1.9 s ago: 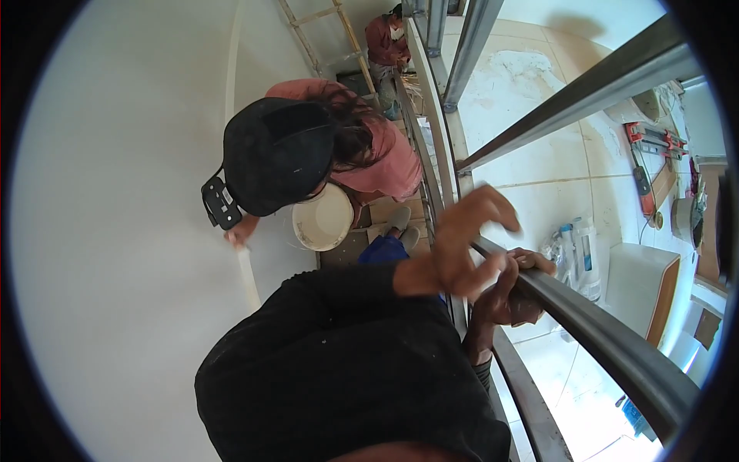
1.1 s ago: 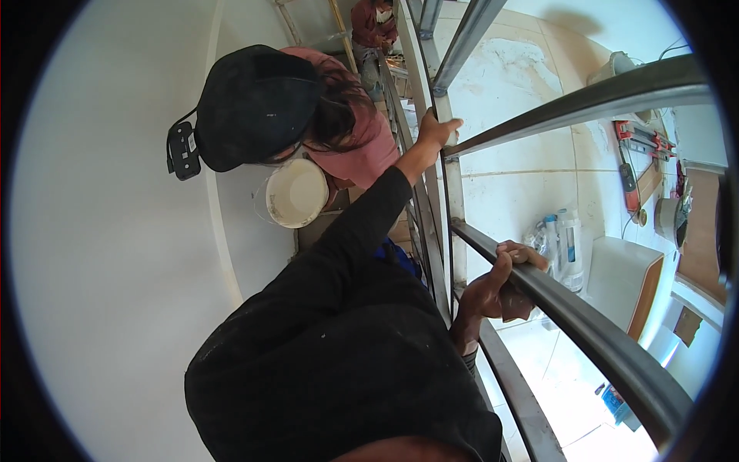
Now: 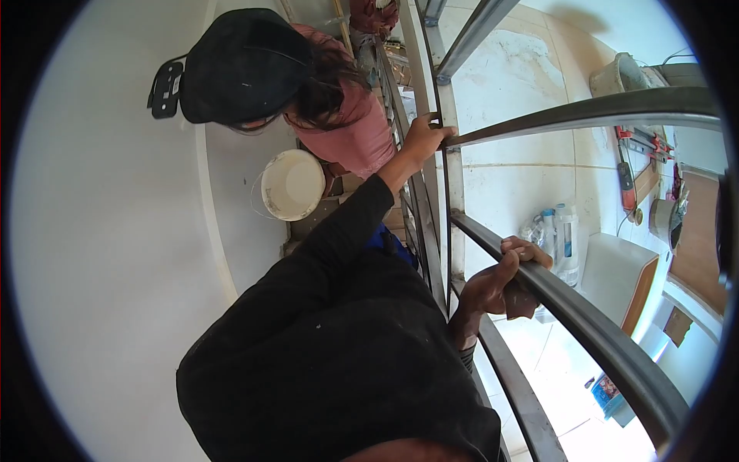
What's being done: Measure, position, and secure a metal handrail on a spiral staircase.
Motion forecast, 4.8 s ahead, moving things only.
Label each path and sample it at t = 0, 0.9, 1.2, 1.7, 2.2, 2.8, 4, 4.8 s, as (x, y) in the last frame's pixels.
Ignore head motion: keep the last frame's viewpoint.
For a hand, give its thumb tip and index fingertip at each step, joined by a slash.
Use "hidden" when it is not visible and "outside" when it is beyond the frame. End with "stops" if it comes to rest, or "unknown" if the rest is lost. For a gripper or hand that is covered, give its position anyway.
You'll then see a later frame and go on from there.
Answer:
folded brown sandpaper piece: (521, 301) (516, 302) (516, 299) (515, 296) (514, 296) (511, 295) (464, 60) (484, 48)
left hand: (454, 125)/(449, 126) (452, 167)/(444, 164) (433, 127)/(426, 117) (466, 63)/(453, 55) (468, 65)/(456, 59) (487, 297)/(479, 265) (463, 57)/(446, 49) (483, 48)/(468, 34)
right hand: (514, 245)/(520, 255) (510, 252)/(518, 256) (512, 247)/(520, 249) (505, 245)/(518, 252) (502, 243)/(522, 263) (502, 243)/(516, 251) (507, 267)/(524, 239) (510, 259)/(514, 242)

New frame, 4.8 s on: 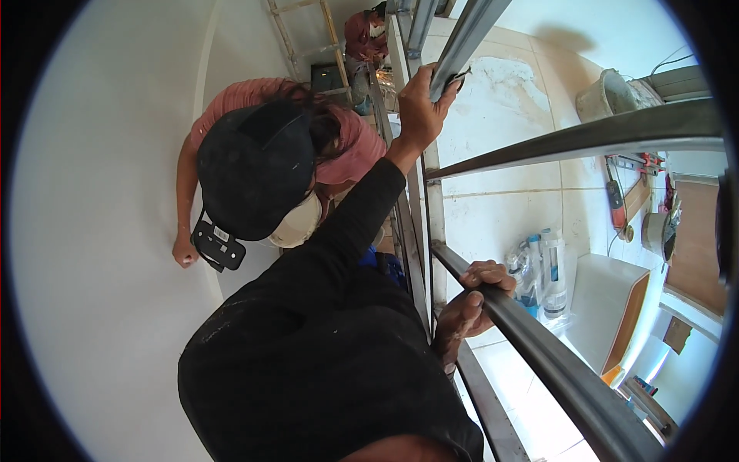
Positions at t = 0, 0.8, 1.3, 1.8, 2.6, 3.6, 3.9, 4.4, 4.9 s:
folded brown sandpaper piece: (455, 82) (446, 87) (453, 77) (456, 80) (455, 82) (451, 84) (455, 80) (447, 93) (434, 102)
left hand: (454, 82)/(439, 69) (451, 86)/(437, 71) (456, 80)/(438, 61) (455, 85)/(442, 67) (455, 85)/(436, 65) (451, 85)/(434, 70) (455, 84)/(440, 68) (439, 91)/(428, 76) (424, 97)/(424, 88)

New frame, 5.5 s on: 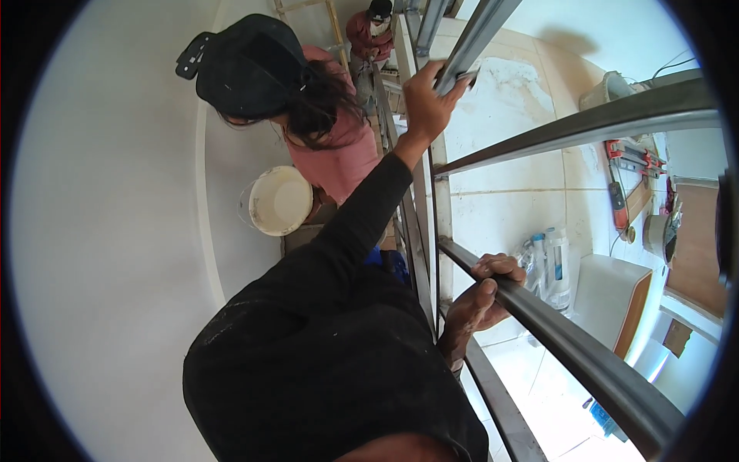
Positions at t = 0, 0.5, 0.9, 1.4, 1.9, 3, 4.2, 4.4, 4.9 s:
folded brown sandpaper piece: (466, 79) (474, 67) (472, 67) (473, 69) (473, 75) (433, 79) (447, 65) (447, 66) (453, 74)
left hand: (465, 79)/(454, 67) (476, 73)/(463, 58) (475, 75)/(460, 58) (471, 65)/(459, 41) (465, 76)/(456, 59) (445, 103)/(430, 77) (467, 81)/(450, 60) (466, 76)/(452, 65) (475, 86)/(458, 77)
right hand: (487, 278)/(497, 266) (488, 279)/(495, 263) (488, 281)/(495, 264) (487, 278)/(497, 266) (486, 278)/(496, 266) (484, 275)/(497, 265) (494, 274)/(498, 267) (499, 275)/(499, 278) (516, 270)/(502, 277)

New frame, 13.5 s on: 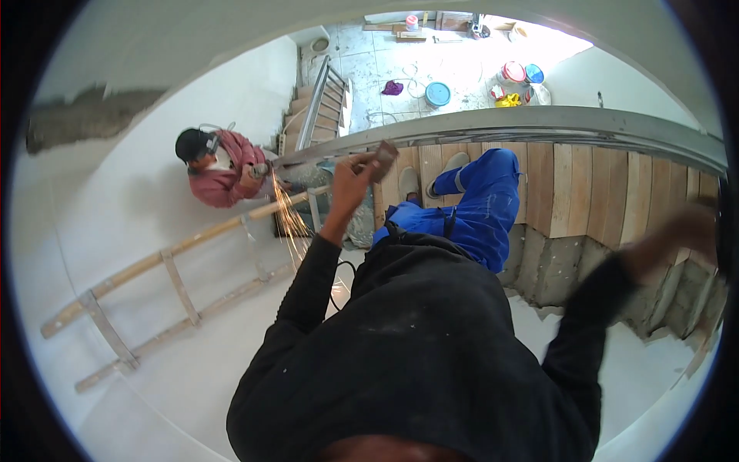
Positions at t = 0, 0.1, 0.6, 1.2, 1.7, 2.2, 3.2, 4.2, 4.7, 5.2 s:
folded brown sandpaper piece: (382, 159) (408, 171) (464, 149) hidden hidden hidden (455, 130) (438, 149) (445, 143) (431, 138)
left hand: (375, 163)/(377, 158) (401, 173)/(404, 167) (437, 142)/(426, 116) (426, 135)/(416, 117) (433, 134)/(419, 120) (433, 135)/(418, 121) (432, 136)/(428, 116) (387, 139)/(396, 121) (389, 138)/(393, 127) (389, 136)/(391, 127)
right hand: (660, 180)/(663, 167) (542, 173)/(552, 151) (465, 168)/(468, 149) (433, 150)/(441, 125) (441, 145)/(443, 122) (444, 148)/(445, 125) (449, 144)/(452, 123) (452, 158)/(445, 151) (443, 135)/(445, 134) (432, 134)/(434, 134)

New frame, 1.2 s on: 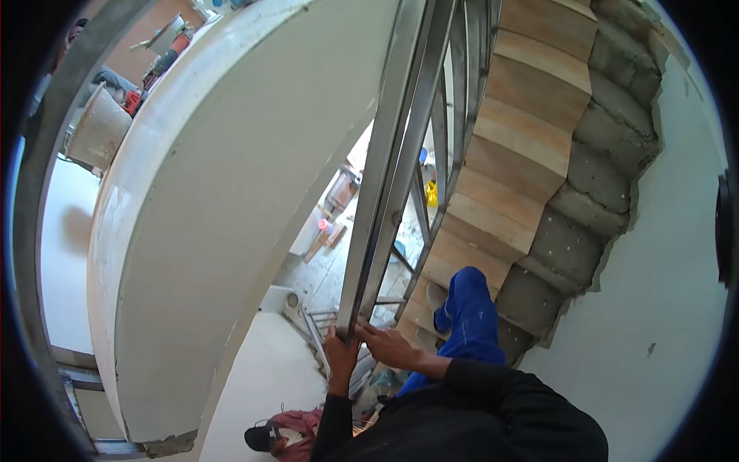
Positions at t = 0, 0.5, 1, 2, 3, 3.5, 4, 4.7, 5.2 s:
folded brown sandpaper piece: hidden hidden hidden (363, 318) (374, 334) (369, 330) (360, 335) (369, 329) (365, 330)
left hand: (359, 335)/(343, 332) (360, 331)/(345, 332) (361, 331)/(346, 332) (359, 334)/(345, 326) (349, 355)/(343, 341) stops
right hand: (370, 340)/(355, 324) (370, 332)/(355, 319) (374, 331)/(359, 319) (370, 329)/(357, 317) (386, 330)/(380, 329) (361, 329)/(363, 325) stops

